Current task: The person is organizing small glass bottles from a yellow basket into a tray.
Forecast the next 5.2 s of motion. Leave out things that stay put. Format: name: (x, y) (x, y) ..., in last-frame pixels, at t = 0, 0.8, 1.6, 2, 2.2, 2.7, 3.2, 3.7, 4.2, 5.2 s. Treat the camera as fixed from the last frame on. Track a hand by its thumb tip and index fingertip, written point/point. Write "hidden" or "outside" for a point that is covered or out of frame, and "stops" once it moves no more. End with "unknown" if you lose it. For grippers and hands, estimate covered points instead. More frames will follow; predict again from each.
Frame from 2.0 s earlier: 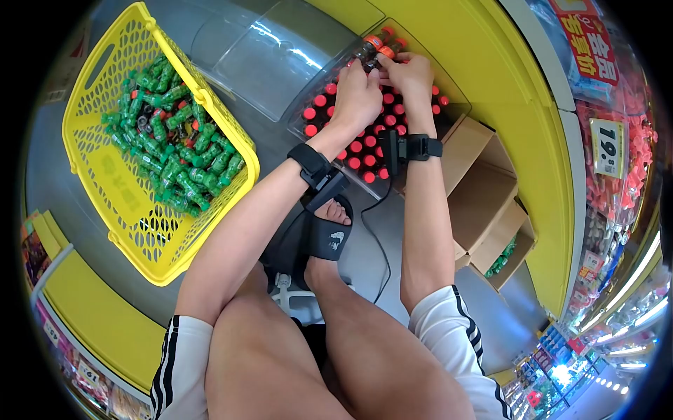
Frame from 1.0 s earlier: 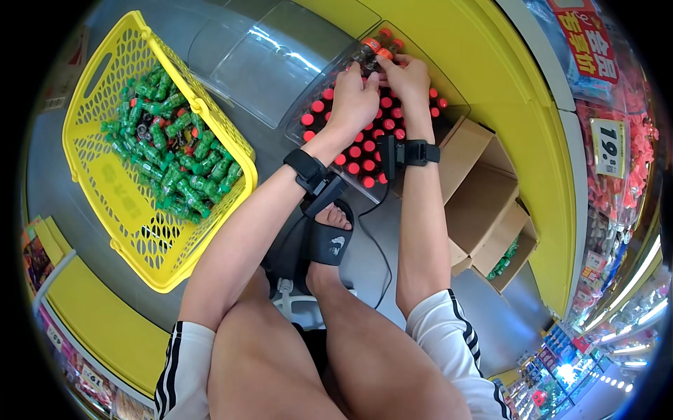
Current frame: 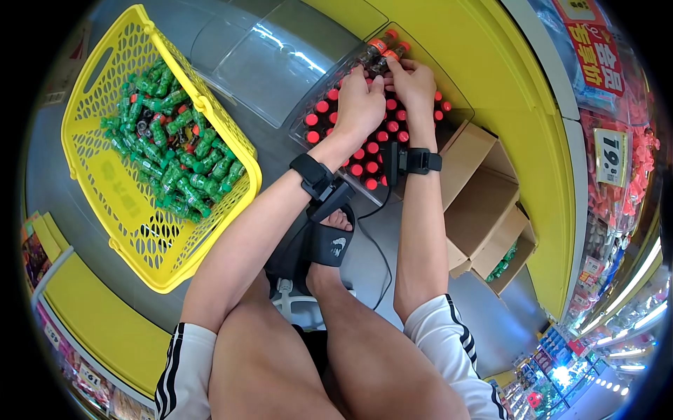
left hand: (377, 75)/(371, 69) (383, 78)/(368, 66) (381, 80)/(362, 66) (381, 79)/(360, 67) (382, 79)/(363, 67) (385, 81)/(372, 71) (381, 81)/(367, 73) (386, 109)/(382, 89) (205, 114)/(198, 111) (173, 131)/(176, 127)
right hand: (388, 55)/(390, 62) (388, 55)/(400, 58) (390, 54)/(402, 57) (394, 56)/(400, 58) (396, 55)/(401, 56) (393, 57)/(393, 60) (395, 57)/(395, 63) (400, 53)/(403, 53) (238, 125)/(243, 106) (192, 132)/(196, 121)

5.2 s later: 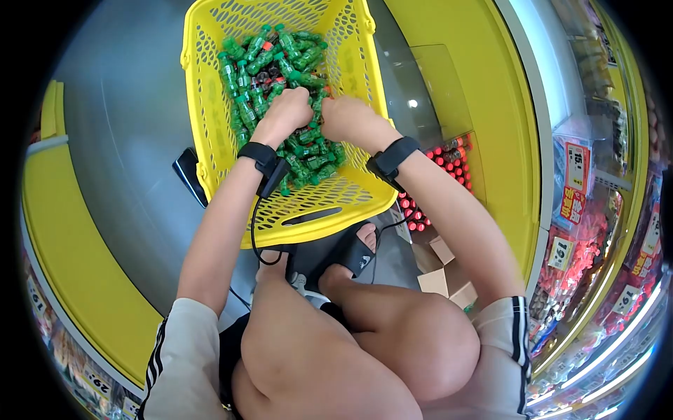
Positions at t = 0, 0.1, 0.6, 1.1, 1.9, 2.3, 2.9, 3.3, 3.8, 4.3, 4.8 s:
small dark cola bottle with red cap and orange label: hidden hidden hidden hidden (297, 112) (330, 98) (457, 166) (485, 175) (465, 176) (458, 170) (458, 165)
left hand: (300, 107)/(298, 104) (298, 111)/(297, 108) (292, 119)/(293, 113) (289, 125)/(287, 117) (283, 107)/(283, 99) (336, 91)/(322, 87) (474, 158)/(460, 148) (484, 185)/(476, 178) (469, 184)/(463, 175) (452, 184)/(445, 171) (452, 182)/(449, 163)
right hand: (328, 125)/(329, 117) (320, 127)/(317, 115) (303, 109)/(304, 108) (308, 112)/(309, 108) (309, 119)/(307, 112) (336, 123)/(336, 101) (440, 180)/(452, 160) (467, 184)/(473, 177) (463, 176)/(467, 172) (459, 163)/(461, 165) (460, 158)/(462, 162)

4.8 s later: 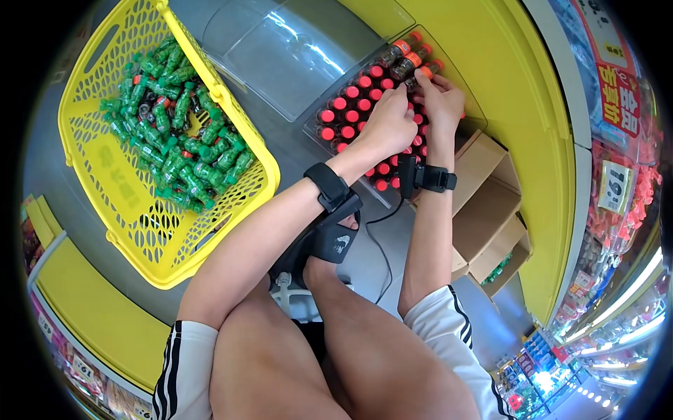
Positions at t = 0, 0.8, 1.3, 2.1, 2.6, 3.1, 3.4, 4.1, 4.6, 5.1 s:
left hand: (412, 107)/(402, 82) (414, 107)/(397, 80) (412, 113)/(394, 86) (306, 123)/(299, 115) (141, 133)/(144, 127) (153, 117)/(152, 111) (155, 105)/(153, 100) (149, 103)/(148, 98) (149, 99)/(149, 93) (156, 114)/(156, 109)
right hand: (418, 69)/(429, 74) (420, 69)/(428, 71) (425, 72)/(439, 77) (335, 83)/(348, 74) (157, 159)/(148, 144) (167, 121)/(158, 109) (171, 114)/(159, 103) (160, 100)/(149, 86) (161, 103)/(148, 92) (161, 113)/(164, 99)

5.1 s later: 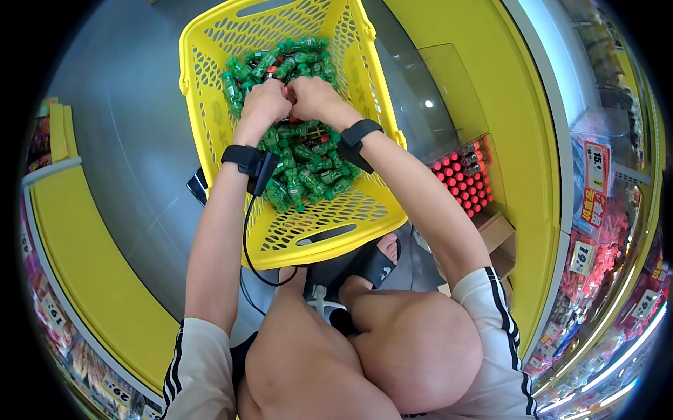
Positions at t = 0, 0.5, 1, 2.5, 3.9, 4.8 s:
small dark cola bottle with red cap and orange label: (289, 96) (315, 127) (327, 126) (489, 195) (482, 179) (480, 179)
left hand: (284, 106)/(281, 101) (309, 147)/(306, 140) (331, 111)/(321, 121) (468, 209)/(478, 194) (471, 201)/(476, 188) (470, 193)/(469, 174)
right hand: (291, 109)/(294, 98) (322, 136)/(330, 116) (323, 147)/(343, 118) (497, 179)/(497, 172) (480, 175)/(489, 177) (480, 176)/(489, 176)

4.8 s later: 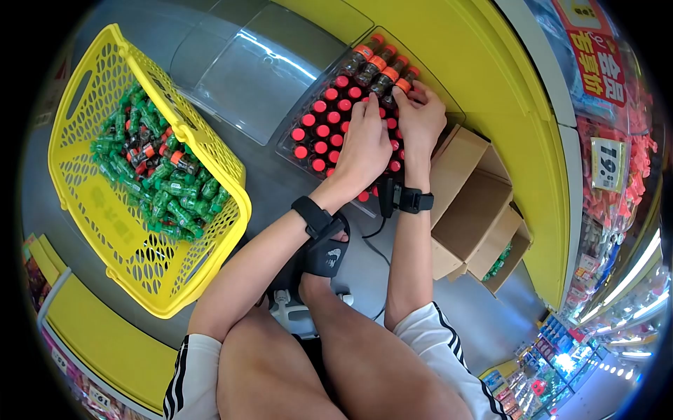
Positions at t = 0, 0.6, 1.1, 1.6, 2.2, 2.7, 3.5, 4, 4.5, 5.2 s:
left hand: (384, 118)/(374, 93) (376, 117)/(368, 93) (386, 121)/(382, 100) (385, 123)/(380, 101) (389, 125)/(385, 102) (392, 129)/(386, 101) (394, 128)/(384, 102) (394, 128)/(385, 102) (394, 129)/(384, 102) (388, 130)/(379, 102)

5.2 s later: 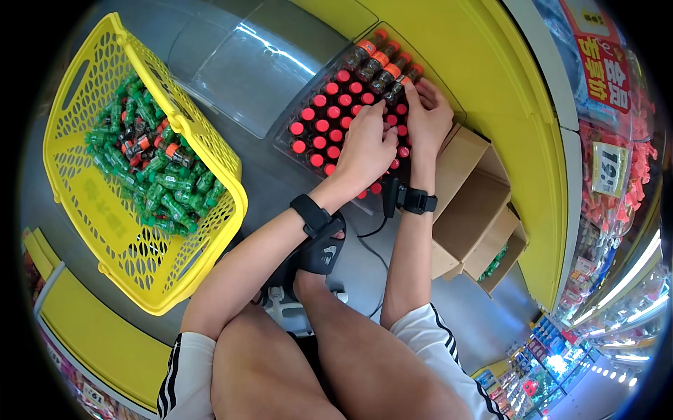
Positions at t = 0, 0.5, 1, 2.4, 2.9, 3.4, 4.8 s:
small dark cola bottle with red cap and orange label: hidden hidden hidden (172, 161) (174, 164) (142, 192) (417, 108)
left hand: (389, 127)/(381, 98) (380, 152)/(383, 135) (209, 152)/(202, 148) (160, 155)/(162, 151) (150, 168)/(150, 154) (120, 184)/(125, 174) (398, 146)/(398, 110)
right hand: (409, 81)/(423, 80) (393, 91)/(397, 86) (248, 133)/(242, 118) (188, 174)/(188, 165) (191, 177)/(189, 164) (167, 196)/(157, 180) (415, 88)/(426, 95)

